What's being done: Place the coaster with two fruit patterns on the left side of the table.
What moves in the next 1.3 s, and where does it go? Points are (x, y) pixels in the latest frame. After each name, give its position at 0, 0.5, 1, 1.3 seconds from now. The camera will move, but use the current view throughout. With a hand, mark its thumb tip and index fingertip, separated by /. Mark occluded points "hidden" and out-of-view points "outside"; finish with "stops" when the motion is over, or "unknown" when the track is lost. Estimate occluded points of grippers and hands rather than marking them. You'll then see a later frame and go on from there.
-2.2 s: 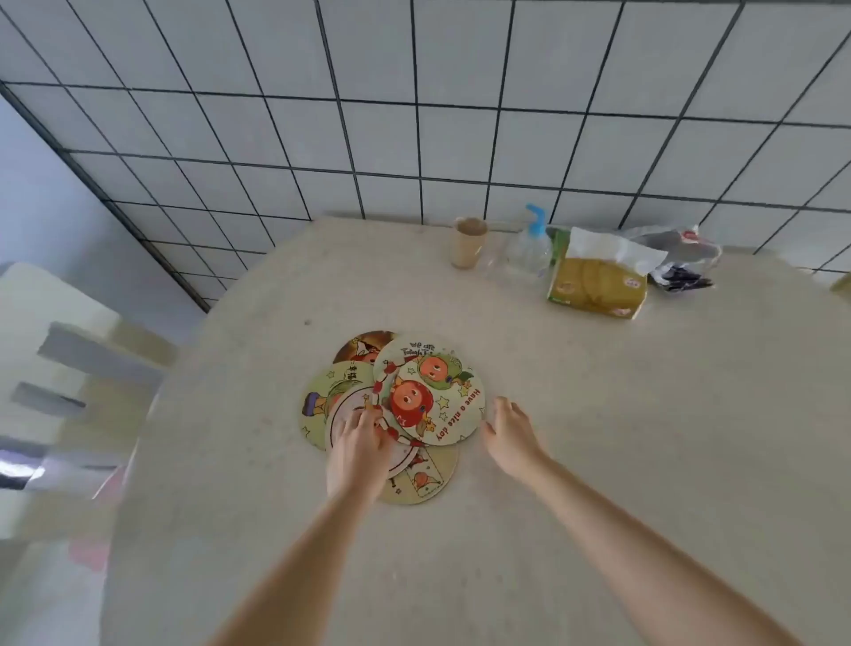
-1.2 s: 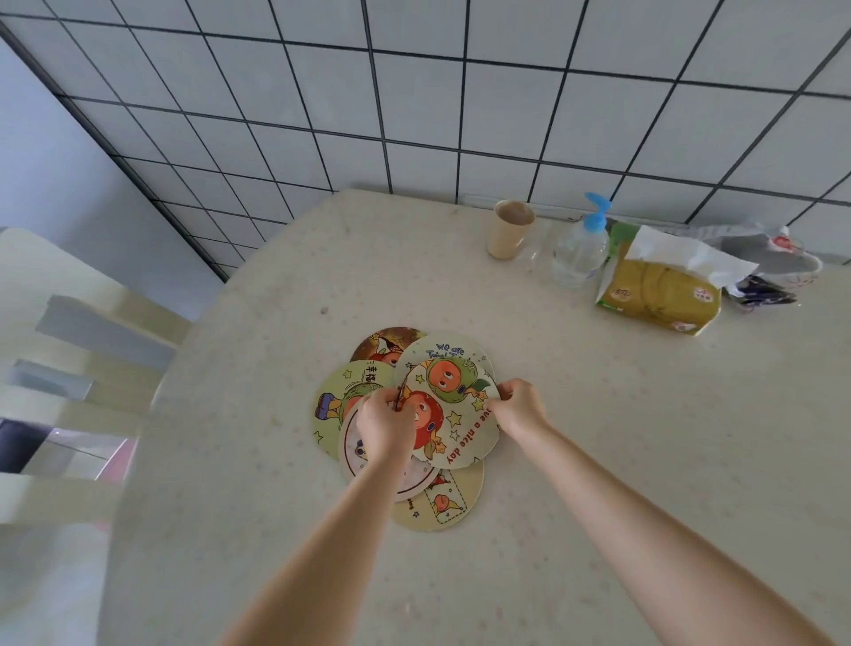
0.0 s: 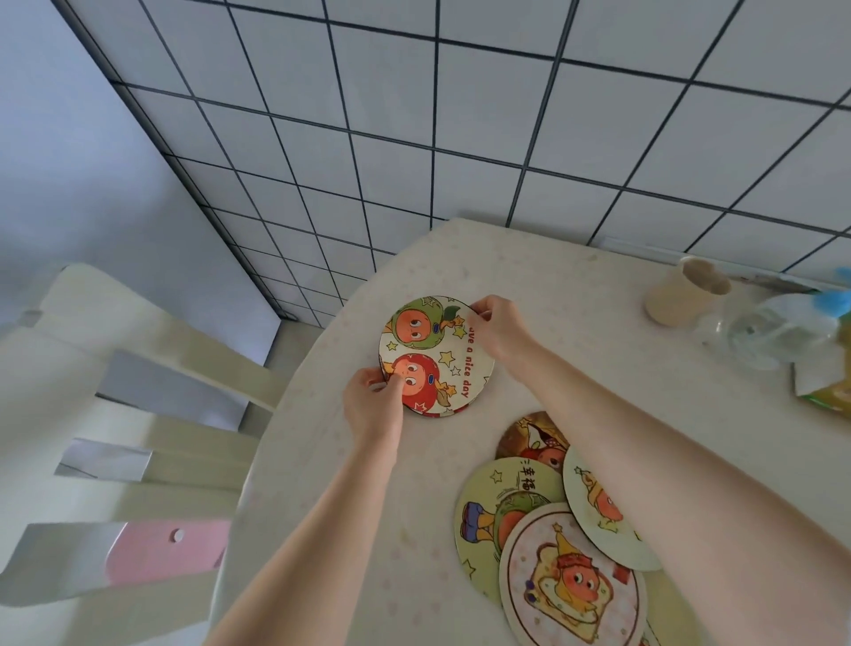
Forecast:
two-fruit 'Have a nice day' coaster: (436, 354) (431, 369) (386, 516) (363, 542)
left hand: (397, 373)/(396, 375) (394, 392)/(390, 393) (339, 533)/(333, 534) (314, 563)/(306, 560)
right hand: (474, 312)/(468, 311) (467, 318)/(462, 320) (423, 453)/(422, 445) (416, 489)/(408, 473)

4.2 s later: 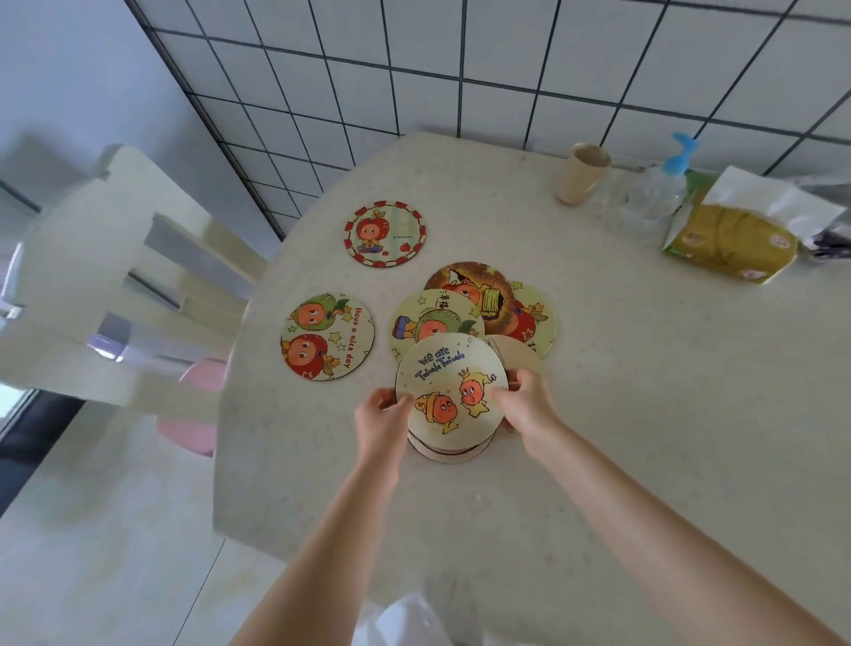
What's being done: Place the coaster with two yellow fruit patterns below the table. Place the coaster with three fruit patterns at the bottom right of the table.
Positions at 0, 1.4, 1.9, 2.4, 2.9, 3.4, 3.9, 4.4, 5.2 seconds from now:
'Twinkle Twinkle' coaster with two yellow figures: (452, 390) (422, 535) (507, 570) stops
pink coaster with bread pattern: (449, 449) (353, 494) stops
tan coaster with a strip of small fruits: (516, 362) (516, 362) (516, 362) (516, 362) (501, 388) (489, 369) (444, 331) (442, 337) (649, 549)
left hand: (409, 395)/(410, 395) (371, 540)/(374, 519) (456, 572)/(461, 556) (449, 535)/(449, 507) (451, 395)/(440, 373) (451, 367)/(454, 363) (413, 346)/(403, 334) (406, 348)/(406, 341) (612, 576)/(619, 566)
right hand: (492, 388)/(491, 379) (474, 541)/(461, 537) (571, 600)/(562, 590) (598, 554)/(586, 549) (559, 401)/(550, 394) (529, 363)/(525, 362) (481, 316)/(481, 304) (471, 311)/(472, 299) (730, 559)/(720, 544)

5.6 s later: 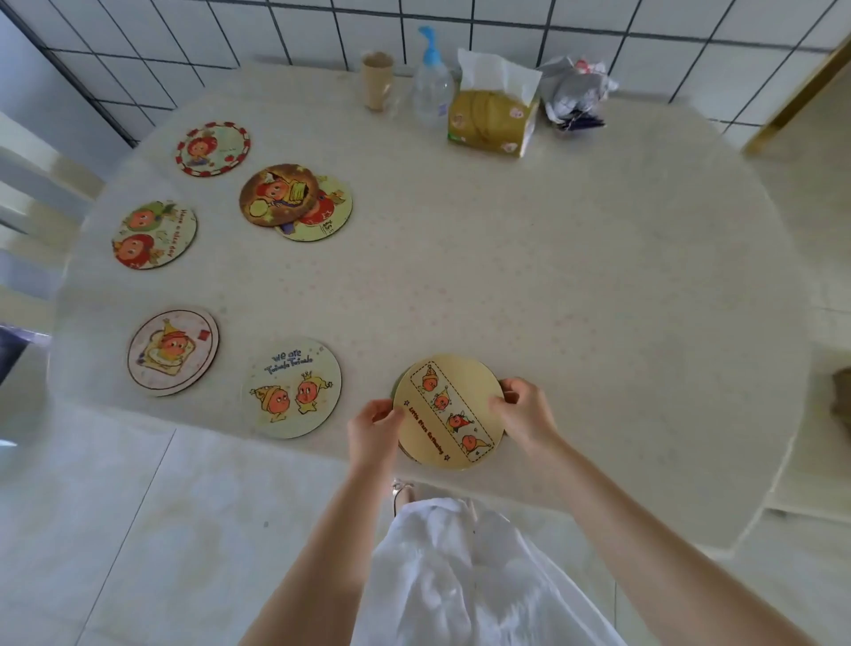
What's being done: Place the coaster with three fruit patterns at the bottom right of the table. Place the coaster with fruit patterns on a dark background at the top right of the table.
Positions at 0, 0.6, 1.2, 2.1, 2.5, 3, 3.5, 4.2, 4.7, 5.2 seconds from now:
tan coaster with a strip of small fruits: (449, 410) (439, 412) (568, 443) (583, 457) stops
dark brown cartoon coaster: (279, 194) (279, 194) (279, 194) (279, 194) (279, 194) (281, 198) (287, 201) (313, 210) (357, 233) (520, 306)
green coaster with red apple character: (319, 209) (319, 209) (319, 209) (319, 209) (319, 209) (319, 209) (319, 209) (324, 233) (364, 270) (529, 356)
left hand: (400, 412)/(402, 408) (391, 407)/(391, 404) (527, 438)/(527, 430) (472, 389)/(481, 374) (327, 287)/(329, 279) (243, 208)/(239, 201) (248, 187)/(238, 197) (278, 212)/(276, 205) (324, 235)/(320, 226) (493, 318)/(494, 305)
right hand: (492, 402)/(487, 397) (485, 406)/(479, 402) (624, 447)/(622, 419) (573, 356)/(562, 345) (412, 250)/(408, 245) (330, 189)/(330, 188) (299, 182)/(304, 188) (333, 187)/(327, 188) (386, 218)/(381, 210) (570, 293)/(563, 288)

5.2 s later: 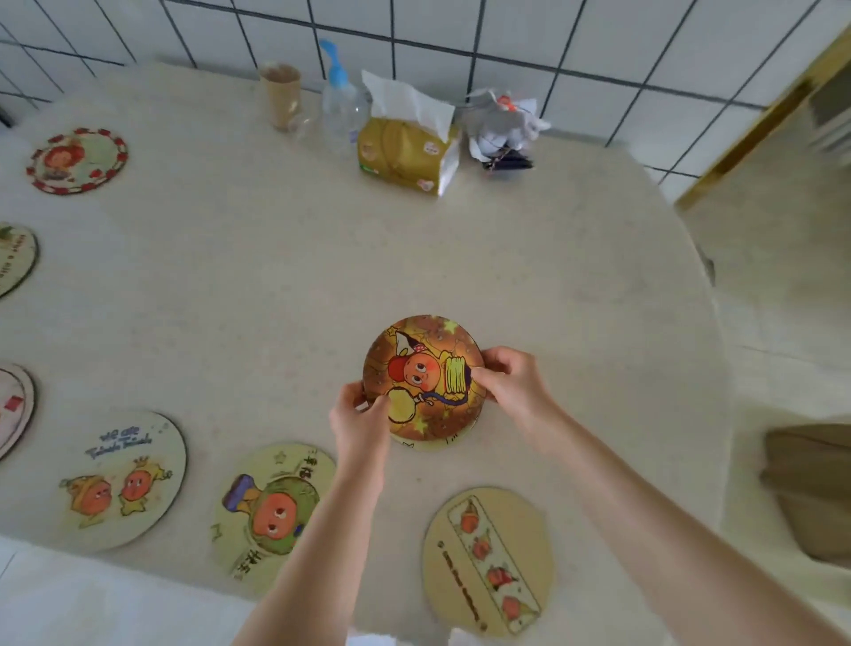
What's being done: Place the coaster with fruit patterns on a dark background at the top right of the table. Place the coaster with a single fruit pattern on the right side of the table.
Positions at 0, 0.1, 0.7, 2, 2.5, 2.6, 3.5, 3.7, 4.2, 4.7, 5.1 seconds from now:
dark brown cartoon coaster: (424, 377) (475, 395) (600, 421) (607, 275) stops
green coaster with red apple character: (425, 442) (476, 460) (599, 485) (600, 429) stops
left hand: (383, 397)/(383, 383) (435, 416)/(434, 401) (575, 431)/(568, 434) (585, 270)/(581, 281) (575, 273)/(573, 272) (569, 277)/(571, 270) (577, 253)/(574, 240) (578, 249)/(579, 237) (568, 245)/(571, 226) (570, 349)/(570, 336) (565, 393)/(565, 368)
right hand: (474, 372)/(467, 365) (527, 389)/(521, 383) (644, 396)/(640, 407) (644, 250)/(639, 256) (642, 245)/(630, 236) (627, 240)/(617, 225) (650, 276)/(653, 268) (654, 281)/(653, 275) (658, 289)/(653, 285) (672, 404)/(658, 399) (654, 485)/(649, 479)

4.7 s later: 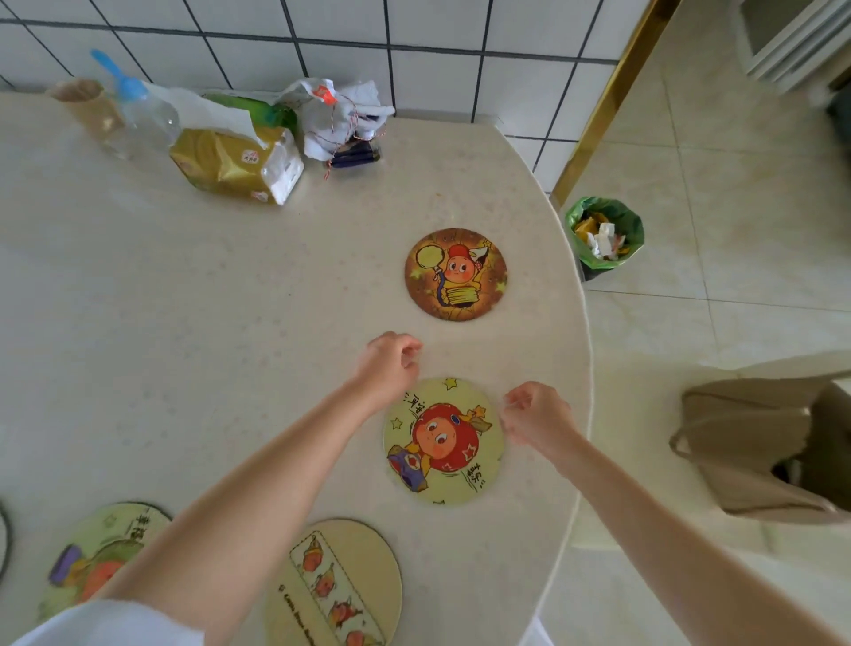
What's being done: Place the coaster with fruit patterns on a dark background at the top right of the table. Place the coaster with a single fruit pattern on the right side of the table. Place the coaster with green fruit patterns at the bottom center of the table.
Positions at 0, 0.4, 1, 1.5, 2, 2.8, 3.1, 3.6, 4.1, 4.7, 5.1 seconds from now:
tan coaster with a strip of small fruits: (332, 590) (332, 590) (332, 590) (332, 590) (332, 590) (354, 569) (343, 573) (325, 584) (316, 596) (311, 605) (311, 605)
green coaster with green fruit character: (101, 562) (101, 562) (101, 562) (101, 562) (101, 562) (101, 562) (101, 562) (101, 562) (101, 562) (101, 562) (135, 569)
left hand: (412, 360)/(417, 343) (400, 411)/(405, 381) (392, 420)/(395, 418) (391, 426)/(395, 419) (333, 469)/(348, 455) (287, 593)/(297, 529) (275, 577)/(280, 558) (247, 613)/(246, 600) (243, 610)/(239, 603) (96, 559)/(116, 543) (84, 529)/(115, 485)
right hand: (513, 406)/(504, 400) (498, 493)/(490, 488) (509, 422)/(499, 402) (504, 428)/(504, 410) (499, 476)/(494, 453) outside/(396, 640) outside/(373, 618) (366, 601)/(365, 571) (369, 607)/(365, 593) (221, 621)/(212, 598) outside

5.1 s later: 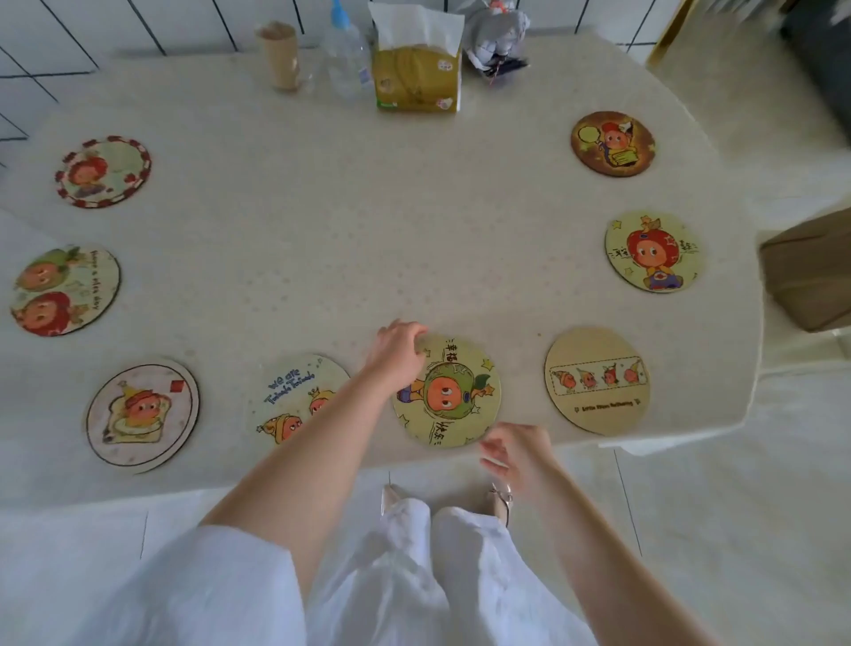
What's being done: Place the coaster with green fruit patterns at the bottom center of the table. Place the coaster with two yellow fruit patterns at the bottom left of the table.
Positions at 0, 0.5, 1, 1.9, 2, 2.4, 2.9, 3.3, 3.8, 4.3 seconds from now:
'Twinkle Twinkle' coaster with two yellow figures: (300, 398) (300, 398) (300, 398) (300, 398) (300, 398) (300, 398) (301, 410) (294, 411) (280, 416) (280, 412)
left hand: (420, 352)/(423, 324) (440, 344)/(439, 341) (411, 397)/(407, 388) (391, 412)/(398, 411) (388, 412)/(397, 414) (311, 408)/(317, 399) (236, 444)/(237, 429) (240, 426)/(252, 403) (225, 414)/(232, 403) (231, 407)/(236, 397)
right hand: (490, 447)/(483, 443) (466, 436)/(466, 430) (496, 377)/(495, 350) (498, 375)/(492, 354) (503, 376)/(495, 352) (412, 368)/(398, 357) (336, 384)/(348, 366) (338, 384)/(338, 374) (328, 406)/(329, 394) (334, 402)/(334, 389)

